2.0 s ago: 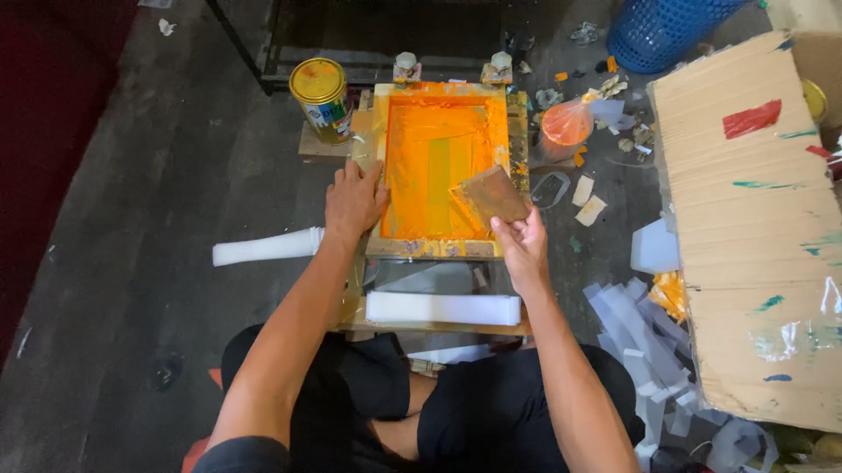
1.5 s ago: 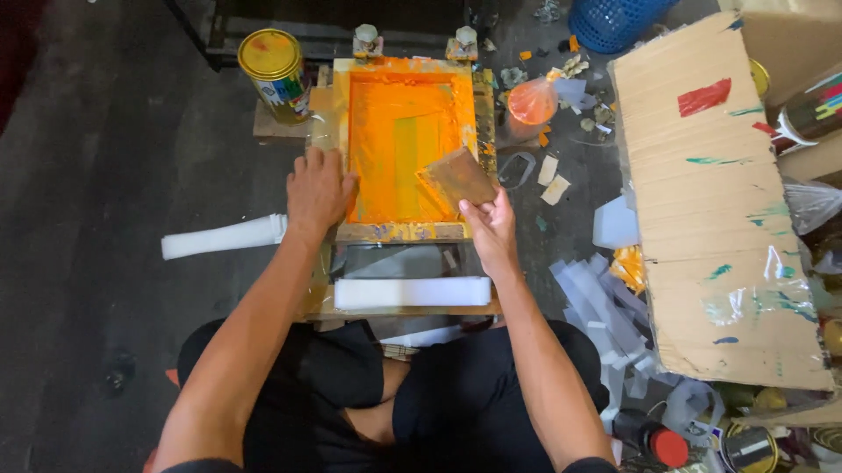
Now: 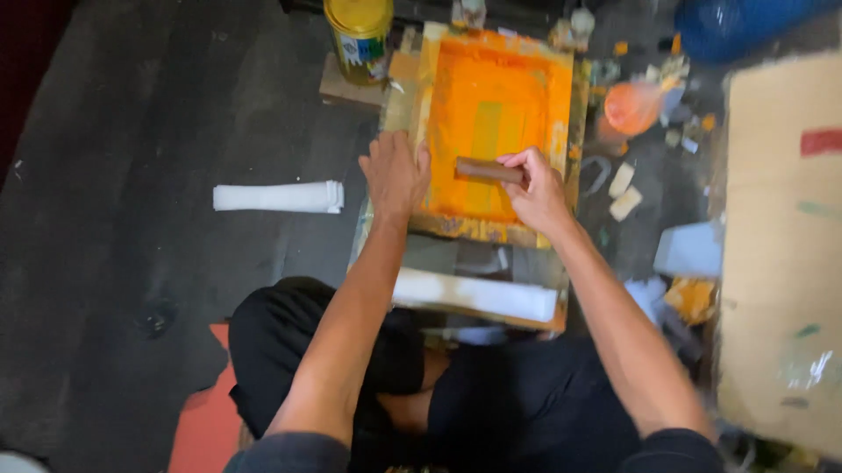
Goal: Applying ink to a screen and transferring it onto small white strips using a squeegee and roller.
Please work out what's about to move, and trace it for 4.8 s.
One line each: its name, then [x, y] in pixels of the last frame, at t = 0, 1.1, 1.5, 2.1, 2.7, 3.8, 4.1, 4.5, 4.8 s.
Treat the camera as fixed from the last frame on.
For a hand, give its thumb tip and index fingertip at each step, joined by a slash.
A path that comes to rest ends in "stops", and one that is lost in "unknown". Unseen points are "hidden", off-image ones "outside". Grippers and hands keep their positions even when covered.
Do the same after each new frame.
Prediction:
brown wooden squeegee: [489, 172] [504, 130] [492, 216] [504, 103] [499, 222] [510, 217] [537, 213] [597, 182] [593, 182]
left hand: [426, 145]/[408, 142] [434, 143]/[414, 138] [429, 150]/[410, 144] [432, 151]/[412, 147] [428, 154]/[409, 149] [431, 152]/[412, 150] stops
right hand: [502, 182]/[507, 168] [509, 151]/[517, 133] [506, 224]/[512, 204] [516, 123]/[523, 100] [511, 228]/[514, 208] [515, 219]/[519, 204] [531, 216]/[544, 191] [566, 198]/[609, 170] [555, 199]/[590, 176]

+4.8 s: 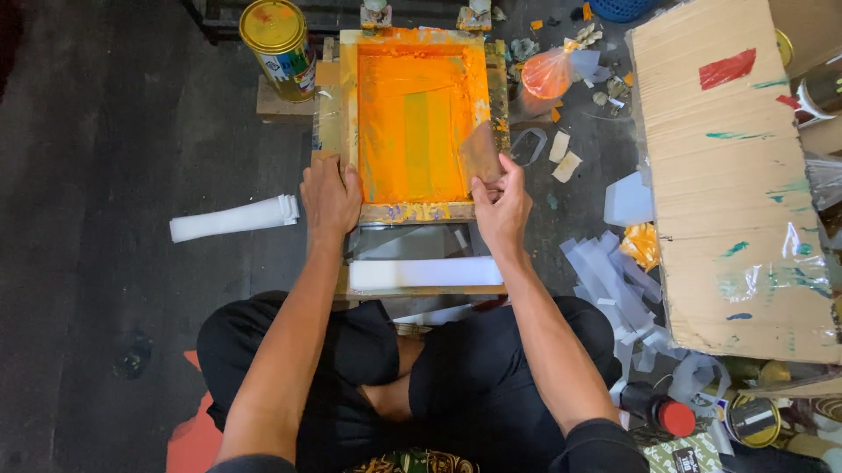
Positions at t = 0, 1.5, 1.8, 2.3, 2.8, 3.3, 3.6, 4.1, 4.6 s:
orange-inked wooden screen frame: [416, 125] [416, 125] [425, 131] [431, 122] [439, 67] [438, 70] [433, 80] [426, 129] [411, 128]
translucent white strip: hidden hidden hidden [434, 229] [434, 229] [439, 184] [454, 226] [509, 227] [357, 182]
left hand: [350, 165]/[341, 162] [358, 213]/[355, 223] [361, 233]/[353, 219] [352, 215]/[347, 205] [334, 120]/[336, 124] [334, 117]/[336, 123] [336, 135]/[332, 141] [354, 232]/[349, 224] [295, 222]/[303, 219]
right hand: [473, 181]/[499, 154] [529, 206]/[520, 201] [527, 213]/[519, 205] [536, 218]/[528, 207] [468, 242]/[463, 239] [451, 239]/[451, 241] [500, 229]/[495, 224] [581, 201]/[571, 189] [419, 176]/[410, 166]

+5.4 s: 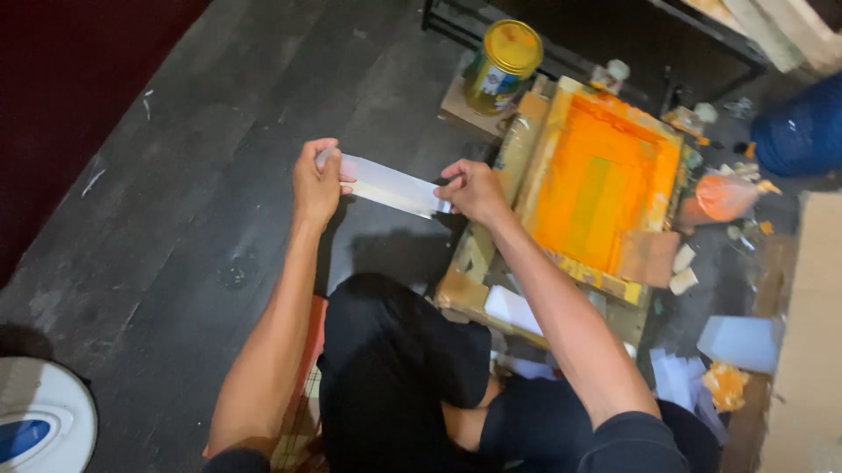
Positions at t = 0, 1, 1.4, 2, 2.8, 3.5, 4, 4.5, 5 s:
orange-inked wooden screen frame: [605, 189] [605, 189] [605, 189] [605, 189] [605, 189] [605, 189] [604, 191] [671, 170] [683, 164]
translucent white strip: hidden hidden hidden hidden [605, 312] [626, 316] [613, 326] [631, 268] [622, 245]
left hand: [333, 154]/[334, 143] [337, 159]/[317, 147] [447, 183]/[442, 163] [535, 313]/[536, 292] [564, 295]/[577, 286] [587, 303]/[590, 295] [522, 253]/[511, 229] [620, 197]/[597, 178] [639, 184]/[613, 171]
right hand: [441, 194]/[445, 177] [438, 173]/[442, 167] [527, 211]/[521, 206] [639, 348]/[634, 334] [676, 350]/[671, 333] [702, 353]/[702, 333] [687, 356]/[673, 339] [671, 323]/[669, 304] [596, 303]/[592, 283]

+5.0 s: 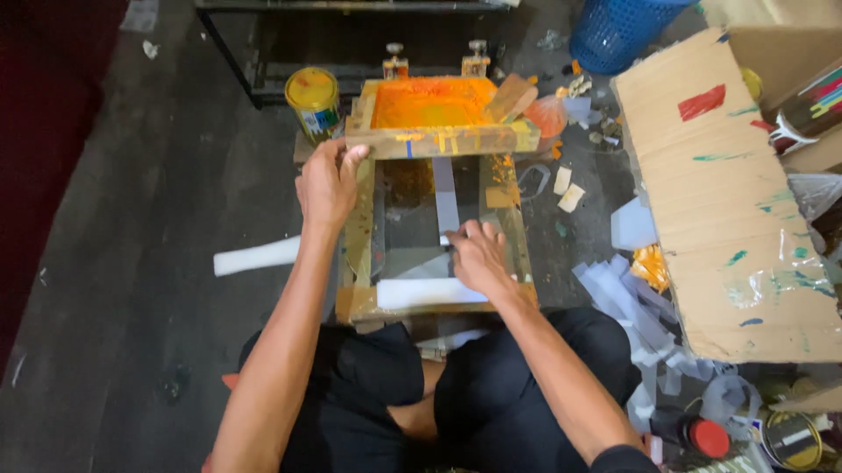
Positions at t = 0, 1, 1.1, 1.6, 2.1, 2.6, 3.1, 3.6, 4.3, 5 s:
orange-inked wooden screen frame: [438, 112] [435, 112] [435, 112] [433, 113] [432, 114] [432, 115] [428, 115] [431, 116] [428, 123] [420, 167]
translucent white strip: [446, 196] [429, 200] [430, 201] [430, 200] [430, 202] [430, 202] [429, 200] [431, 202] [429, 208] hidden
left hand: [365, 148]/[353, 148] [359, 145]/[349, 145] [359, 148]/[349, 149] [357, 147]/[347, 148] [358, 148]/[344, 148] [355, 147]/[346, 147] [355, 146]/[347, 150] [356, 149]/[346, 150] [357, 168]/[343, 165] [366, 254]/[354, 240]
right hand: [457, 254]/[448, 239] [444, 261]/[434, 241] [444, 261]/[434, 242] [442, 261]/[433, 241] [442, 262]/[433, 242] [442, 261]/[433, 242] [451, 261]/[439, 244] [448, 265]/[439, 246] [475, 266]/[458, 266] [499, 272]/[480, 275]

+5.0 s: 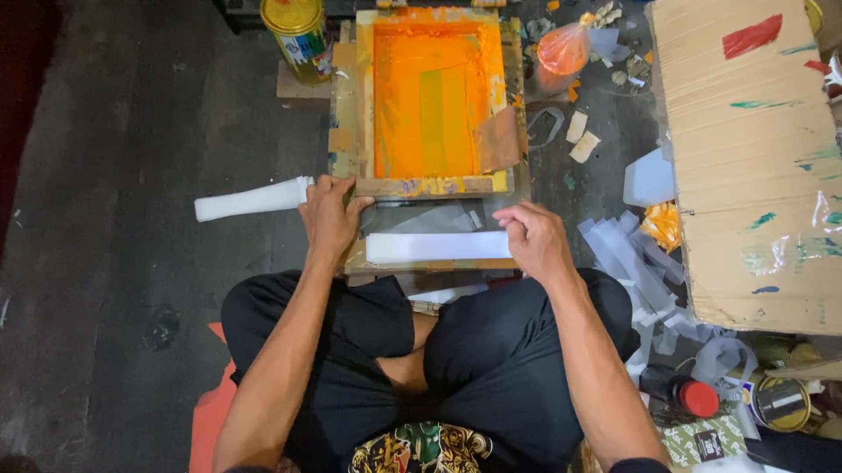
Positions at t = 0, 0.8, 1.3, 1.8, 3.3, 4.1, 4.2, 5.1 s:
left hand: [369, 199]/[356, 183] [403, 250]/[402, 227] [394, 255]/[404, 219] [370, 261]/[365, 225] [370, 257]/[369, 226] [374, 255]/[360, 220] [374, 256]/[359, 221] [379, 254]/[375, 223]
right hand: [514, 221]/[493, 224] [484, 252]/[470, 219] [484, 257]/[479, 212] [503, 239]/[501, 228] [507, 240]/[505, 222] [509, 236]/[509, 223] [509, 237]/[507, 222] [491, 255]/[483, 222]

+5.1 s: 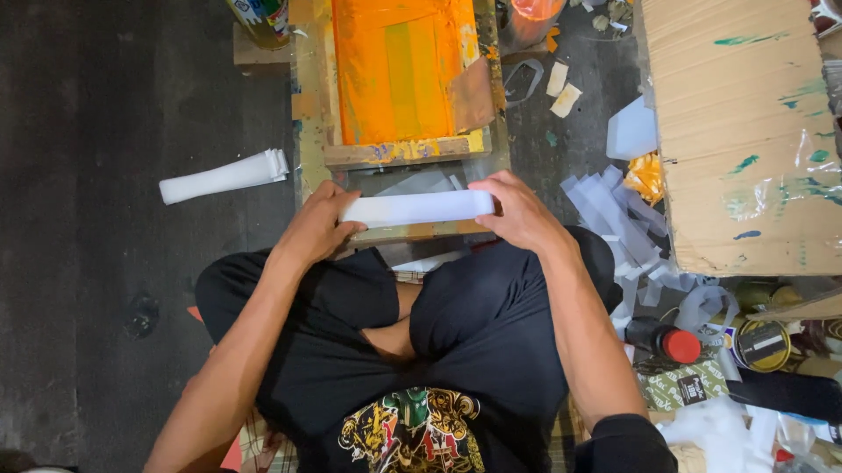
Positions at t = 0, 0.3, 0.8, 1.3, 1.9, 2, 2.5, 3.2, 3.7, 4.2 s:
thin bunch of white strips: hidden [415, 203] [419, 203] [419, 199] [418, 197] [419, 192] [415, 178] stops
left hand: [364, 227]/[358, 194] [361, 225]/[354, 190] [364, 218]/[356, 191] [364, 214]/[358, 190] [358, 220]/[359, 192] [356, 215]/[361, 188] [351, 188]/[350, 191] [352, 198]/[354, 179] stops
right hand: [480, 221]/[471, 187] [479, 216]/[481, 187] [488, 205]/[482, 182] [490, 209]/[482, 182] [492, 187]/[485, 176] [494, 183]/[488, 181] [483, 166]/[482, 175] [483, 182]/[482, 158] [480, 187]/[477, 163] [489, 186]/[479, 164]

